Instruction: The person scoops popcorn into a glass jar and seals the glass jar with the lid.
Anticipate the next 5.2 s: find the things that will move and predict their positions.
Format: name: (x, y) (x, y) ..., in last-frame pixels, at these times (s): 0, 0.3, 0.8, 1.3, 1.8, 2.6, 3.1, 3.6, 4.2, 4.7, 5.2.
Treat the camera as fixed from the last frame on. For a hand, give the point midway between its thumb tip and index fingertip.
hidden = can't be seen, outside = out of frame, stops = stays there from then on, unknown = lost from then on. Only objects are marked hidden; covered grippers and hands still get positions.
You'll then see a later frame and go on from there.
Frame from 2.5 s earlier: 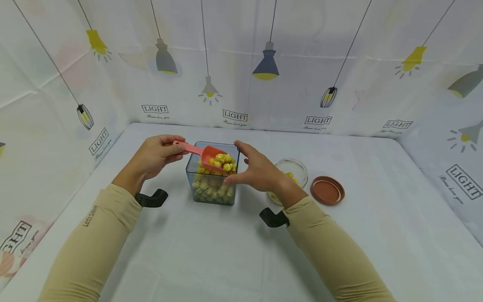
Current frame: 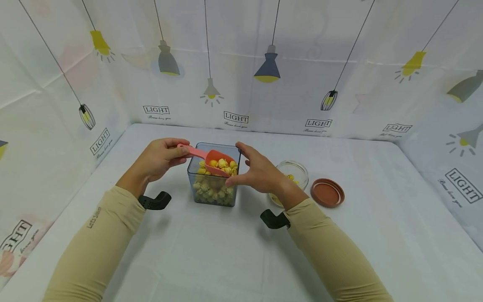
pink plastic scoop: (211, 159) (208, 157) (203, 151) (201, 145) (212, 142) (243, 145) (255, 148) (265, 152) (271, 154) (270, 153) (261, 151)
scoopful of yellow popcorn: (223, 165) (220, 163) (216, 157) (216, 151) (227, 149) (256, 153) (268, 156) (275, 160) (283, 168) (292, 179) hidden
left hand: (196, 146) (193, 145) (187, 140) (185, 135) (194, 132) (224, 132) (237, 133) (251, 135) (262, 136) (261, 135) (248, 132)
right hand: (237, 160) (237, 160) (239, 159) (252, 157) (278, 159) (298, 167) (299, 172) stops

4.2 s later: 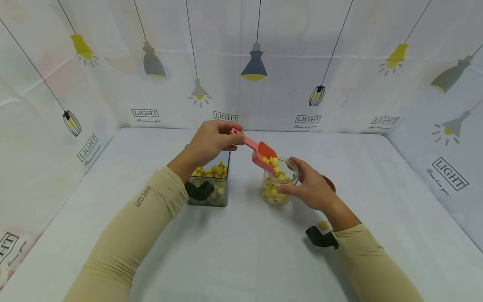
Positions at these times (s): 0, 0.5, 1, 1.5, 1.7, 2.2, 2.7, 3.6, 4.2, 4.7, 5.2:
pink plastic scoop: (260, 152) (259, 152) (250, 149) (227, 147) (220, 146) (207, 145) (200, 154) (205, 165) (203, 168) stops
scoopful of yellow popcorn: (273, 166) (282, 176) hidden hidden hidden hidden hidden hidden hidden hidden hidden
left hand: (250, 135) (249, 133) (236, 131) (211, 130) (202, 129) (188, 129) (184, 137) (194, 149) (191, 146) (183, 136) (195, 133)

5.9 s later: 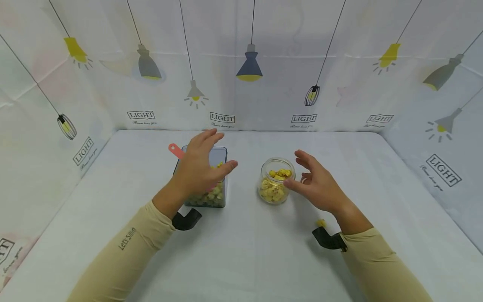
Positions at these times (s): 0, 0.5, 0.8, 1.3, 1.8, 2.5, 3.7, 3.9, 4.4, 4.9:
round brown jar lid: (323, 182) (323, 182) (323, 182) (323, 182) (323, 182) (323, 182) (312, 182) (309, 178) (315, 170) (307, 161)
left hand: (236, 149) (265, 165) (274, 172) (279, 173) (282, 173) stops
right hand: (295, 166) (296, 171) (294, 174) (295, 176) (298, 177) (316, 177) (318, 182) (315, 178) (318, 169) (307, 160)

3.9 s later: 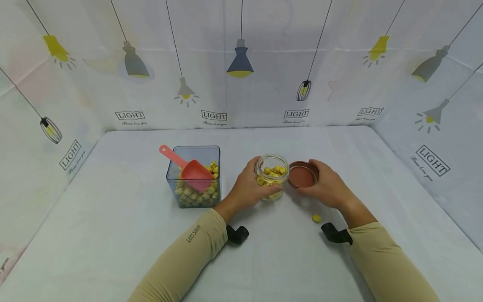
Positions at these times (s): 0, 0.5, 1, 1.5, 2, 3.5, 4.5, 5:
round brown jar lid: (303, 175) (308, 168) (300, 158) (283, 156) (272, 163) stops
right hand: (309, 173) (312, 165) (301, 156) (285, 153) (273, 158) (287, 163) (284, 163) (281, 163)

